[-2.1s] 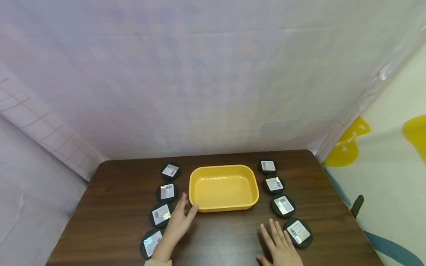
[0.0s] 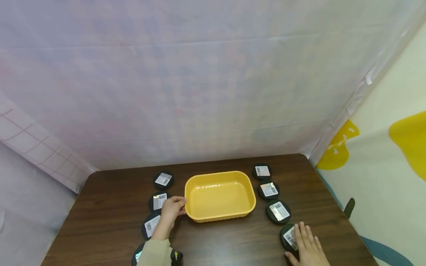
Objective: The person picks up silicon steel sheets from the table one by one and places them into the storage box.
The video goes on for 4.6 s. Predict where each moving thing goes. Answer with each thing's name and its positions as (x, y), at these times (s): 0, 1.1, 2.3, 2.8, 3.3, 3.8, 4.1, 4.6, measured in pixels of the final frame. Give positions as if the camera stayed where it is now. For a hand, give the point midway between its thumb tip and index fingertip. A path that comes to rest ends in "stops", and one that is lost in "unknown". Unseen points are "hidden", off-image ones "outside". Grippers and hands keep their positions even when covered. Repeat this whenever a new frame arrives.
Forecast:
round black silicon steel sheet with label: (292, 238) (291, 236) (294, 239) (295, 229) (280, 215) (263, 201) (253, 195) (241, 191)
right hand: (289, 236) (287, 235) (289, 237) (289, 229) (276, 213) (259, 200) (249, 195) (238, 191)

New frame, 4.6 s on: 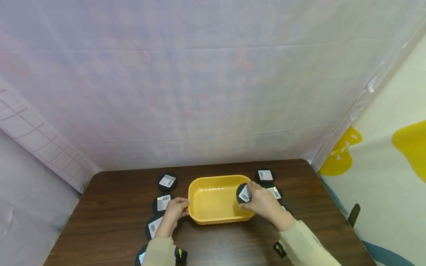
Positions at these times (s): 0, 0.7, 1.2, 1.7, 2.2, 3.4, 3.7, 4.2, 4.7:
round black silicon steel sheet with label: (246, 194) (239, 195) (237, 197) (237, 199) (236, 200) stops
right hand: (242, 194) (234, 195) (233, 197) (232, 199) (231, 201) (232, 202) (232, 202) (232, 203) (230, 197)

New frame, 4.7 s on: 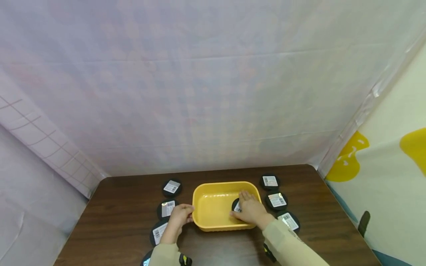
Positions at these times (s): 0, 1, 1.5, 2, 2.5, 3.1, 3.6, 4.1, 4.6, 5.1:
right hand: (234, 203) (237, 203) (240, 206) (247, 208) (257, 212) (273, 217) (283, 219) unknown

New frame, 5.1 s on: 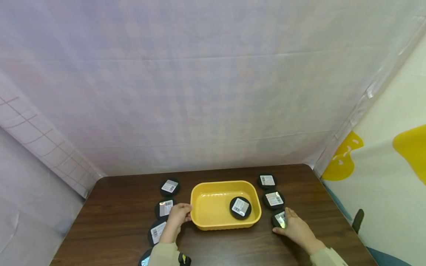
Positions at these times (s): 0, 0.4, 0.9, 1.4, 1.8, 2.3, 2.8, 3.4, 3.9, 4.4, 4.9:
round black silicon steel sheet with label: (283, 220) (283, 220) (283, 220) (284, 219) (284, 216) (284, 214) (279, 209) (275, 205) (273, 202) (269, 200) (259, 198)
right hand: (278, 219) (278, 218) (278, 218) (279, 217) (280, 214) (279, 211) (274, 206) (271, 202) (267, 200) (263, 197) (254, 195)

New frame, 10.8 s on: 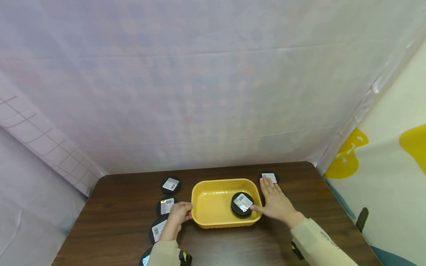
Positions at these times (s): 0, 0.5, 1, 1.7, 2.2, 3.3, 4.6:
right hand: (254, 192) (263, 192) (269, 193) (271, 192) (272, 191) (272, 195) (273, 195)

